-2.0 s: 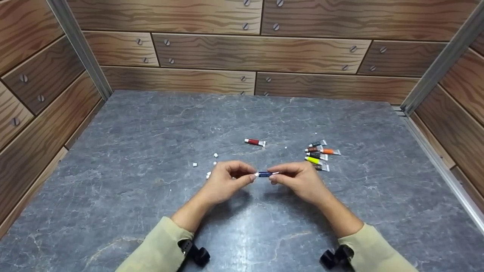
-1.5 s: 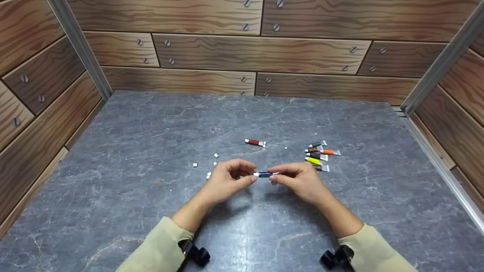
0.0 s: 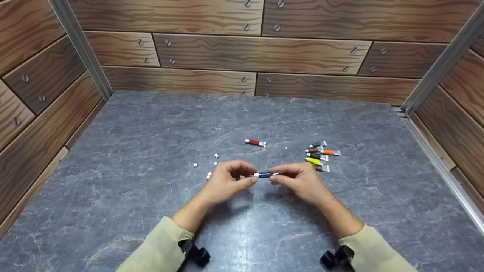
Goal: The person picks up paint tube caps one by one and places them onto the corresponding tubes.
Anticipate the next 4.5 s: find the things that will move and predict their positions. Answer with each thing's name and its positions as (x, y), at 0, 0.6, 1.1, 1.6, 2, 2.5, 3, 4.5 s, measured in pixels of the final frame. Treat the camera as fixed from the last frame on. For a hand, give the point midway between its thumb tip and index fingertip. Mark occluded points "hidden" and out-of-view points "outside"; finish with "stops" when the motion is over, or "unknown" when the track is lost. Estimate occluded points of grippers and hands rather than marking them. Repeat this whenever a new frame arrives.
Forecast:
dark blue paint tube: (265, 175) (265, 175) (265, 175) (265, 175) (265, 176) (264, 176) (261, 172) (256, 140)
small white tube cap: (256, 175) (257, 175) (257, 176) (256, 175) (257, 177) (255, 176) (252, 172) (247, 140)
left hand: (264, 179) (264, 179) (263, 179) (264, 178) (264, 180) (263, 179) (259, 174) (255, 143)
right hand: (276, 178) (276, 178) (276, 179) (275, 178) (275, 179) (275, 178) (276, 173) (272, 143)

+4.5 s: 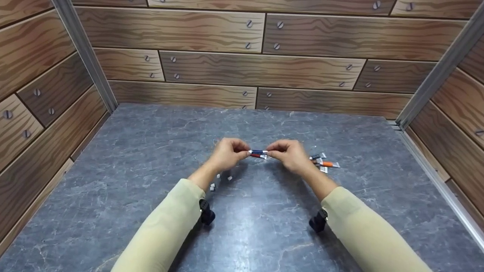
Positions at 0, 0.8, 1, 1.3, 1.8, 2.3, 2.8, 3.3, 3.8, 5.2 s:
left hand: (257, 155) (255, 161) (255, 161) (255, 163) (255, 162) (248, 156) (236, 152) (226, 151) (216, 156) (218, 172)
right hand: (273, 155) (271, 161) (271, 162) (271, 162) (272, 161) (292, 150) (323, 153) (330, 163) stops

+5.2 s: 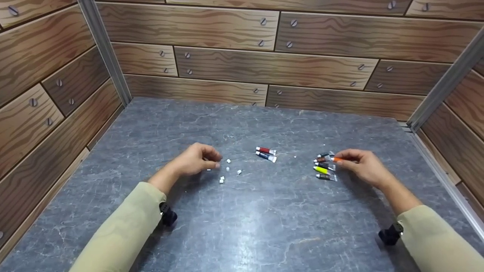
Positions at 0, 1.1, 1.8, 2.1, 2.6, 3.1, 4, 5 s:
orange paint tube: (337, 159) (316, 167) (312, 170) (308, 169) (300, 172) (291, 176) (282, 177) (277, 178)
small white tube cap: (228, 168) (228, 169) (229, 168) (231, 165) (238, 165) (250, 172) (264, 175) (265, 177)
left hand: (228, 166) (236, 172) (237, 173) (238, 169) (247, 170) (258, 177) (271, 179) (272, 181)
right hand: (340, 163) (318, 171) (314, 173) (310, 174) (303, 176) (297, 181) (288, 180) (286, 182)

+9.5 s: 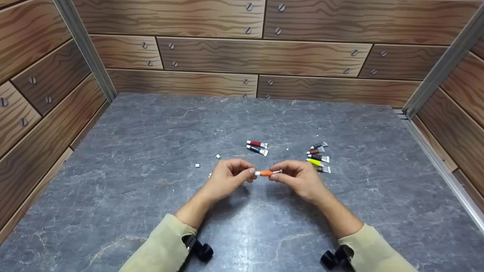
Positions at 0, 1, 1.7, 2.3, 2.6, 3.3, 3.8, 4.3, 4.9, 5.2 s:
orange paint tube: (267, 173) (267, 174) (267, 174) (266, 173) (266, 173) (266, 173) (266, 174) (265, 175) (263, 171) (261, 163)
small white tube cap: (257, 174) (258, 175) (258, 174) (257, 174) (257, 174) (257, 174) (258, 174) (257, 175) (254, 171) (252, 162)
right hand: (276, 177) (276, 178) (276, 177) (276, 177) (276, 177) (276, 178) (276, 177) (276, 179) (279, 173) (277, 166)

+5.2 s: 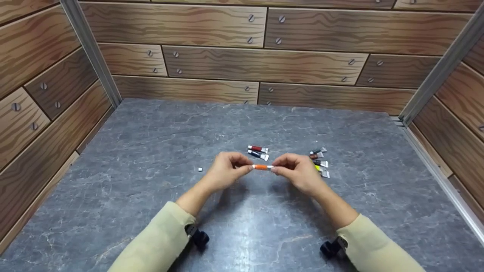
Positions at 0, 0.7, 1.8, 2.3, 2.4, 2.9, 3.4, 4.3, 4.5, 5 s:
orange paint tube: (262, 167) (259, 156) (257, 160) stops
small white tube cap: (253, 166) (250, 155) stops
left hand: (260, 169) (257, 158) (257, 162) (257, 163) (257, 163) (255, 161) (250, 156) (227, 157) (220, 157) (209, 160)
right hand: (277, 170) (274, 160) (272, 163) (272, 163) (272, 163) (275, 161) (304, 147) (321, 150) stops

